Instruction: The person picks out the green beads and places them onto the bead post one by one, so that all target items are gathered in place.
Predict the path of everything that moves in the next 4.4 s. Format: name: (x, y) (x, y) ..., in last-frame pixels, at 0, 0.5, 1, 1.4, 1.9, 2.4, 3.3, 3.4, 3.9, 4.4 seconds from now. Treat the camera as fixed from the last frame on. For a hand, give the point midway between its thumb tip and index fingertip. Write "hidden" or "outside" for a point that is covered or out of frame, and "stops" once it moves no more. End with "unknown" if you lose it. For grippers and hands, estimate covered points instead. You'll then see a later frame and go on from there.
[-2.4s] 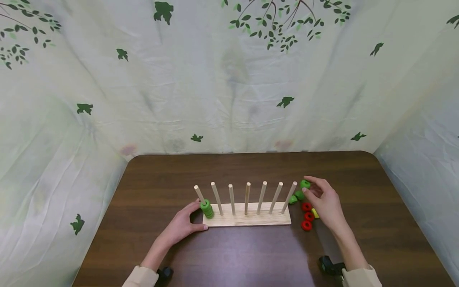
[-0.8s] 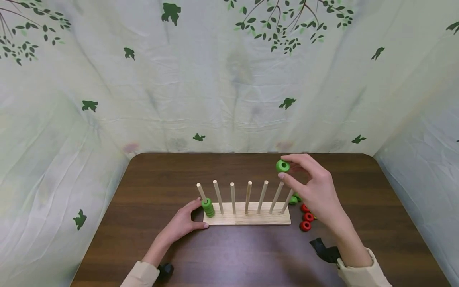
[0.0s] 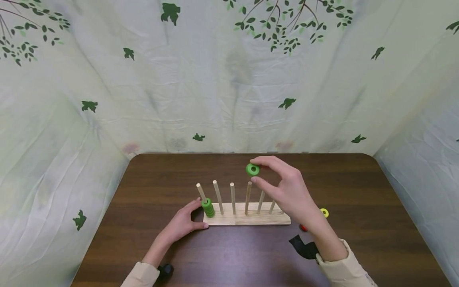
green wooden bead: (252, 170) (238, 172) (225, 174) (214, 176) (201, 181) (198, 183) (205, 199) stops
right hand: (244, 173) (230, 175) (217, 177) (206, 179) (194, 182) (192, 186) (194, 185) (195, 183) (216, 178) (252, 171)

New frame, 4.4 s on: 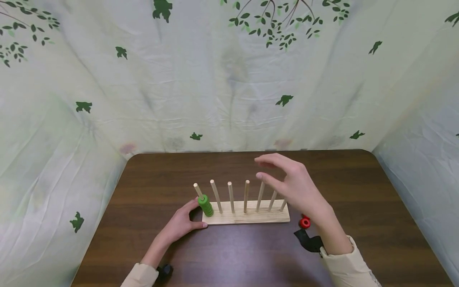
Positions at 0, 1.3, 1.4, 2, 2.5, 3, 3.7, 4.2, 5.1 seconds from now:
green wooden bead: (297, 194) (297, 194) (297, 194) (298, 194) (297, 192) (299, 190) (303, 189) (307, 186) (310, 172)
right hand: (249, 170) (289, 183) (290, 185) (290, 191) (289, 192) (291, 190) (295, 189) (298, 187) (301, 172)

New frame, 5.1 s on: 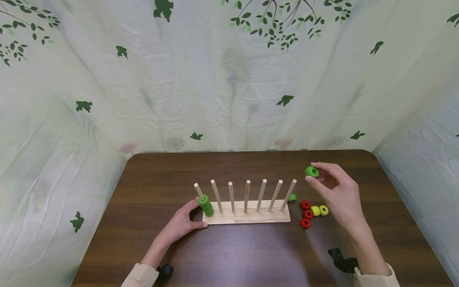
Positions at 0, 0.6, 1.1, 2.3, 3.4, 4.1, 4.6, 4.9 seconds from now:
green wooden bead: (312, 172) (302, 165) (286, 162) (245, 167) (213, 175) (200, 182) (196, 184) (196, 185)
right hand: (302, 172) (294, 167) (278, 166) (238, 171) (206, 179) (193, 186) (189, 187) (190, 188)

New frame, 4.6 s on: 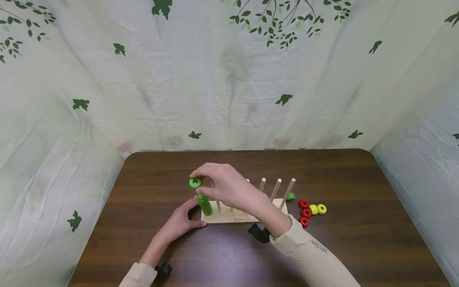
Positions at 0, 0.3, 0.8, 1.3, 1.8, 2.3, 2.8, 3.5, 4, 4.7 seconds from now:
green wooden bead: (195, 183) (195, 184) (195, 184) (201, 195) stops
right hand: (188, 186) (189, 188) (188, 188) (191, 182) (197, 194) (215, 213) (239, 221) (274, 216) (290, 199) (284, 198)

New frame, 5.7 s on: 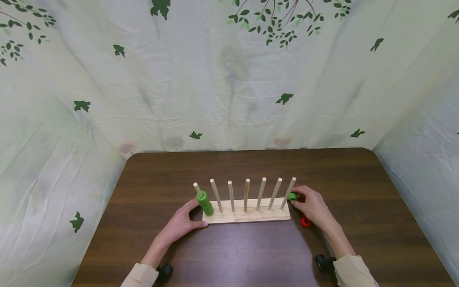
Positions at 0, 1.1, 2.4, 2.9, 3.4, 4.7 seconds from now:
green wooden bead: (292, 196) (293, 194) (302, 189) (302, 177) (297, 162) (240, 166)
right hand: (284, 197) (285, 195) (295, 190) (296, 177) (290, 164) (235, 169)

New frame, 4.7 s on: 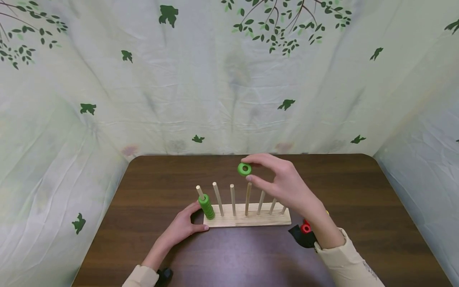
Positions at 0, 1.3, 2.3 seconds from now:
green wooden bead: (245, 169) (201, 183) (198, 189)
right hand: (238, 173) (194, 186) (191, 190)

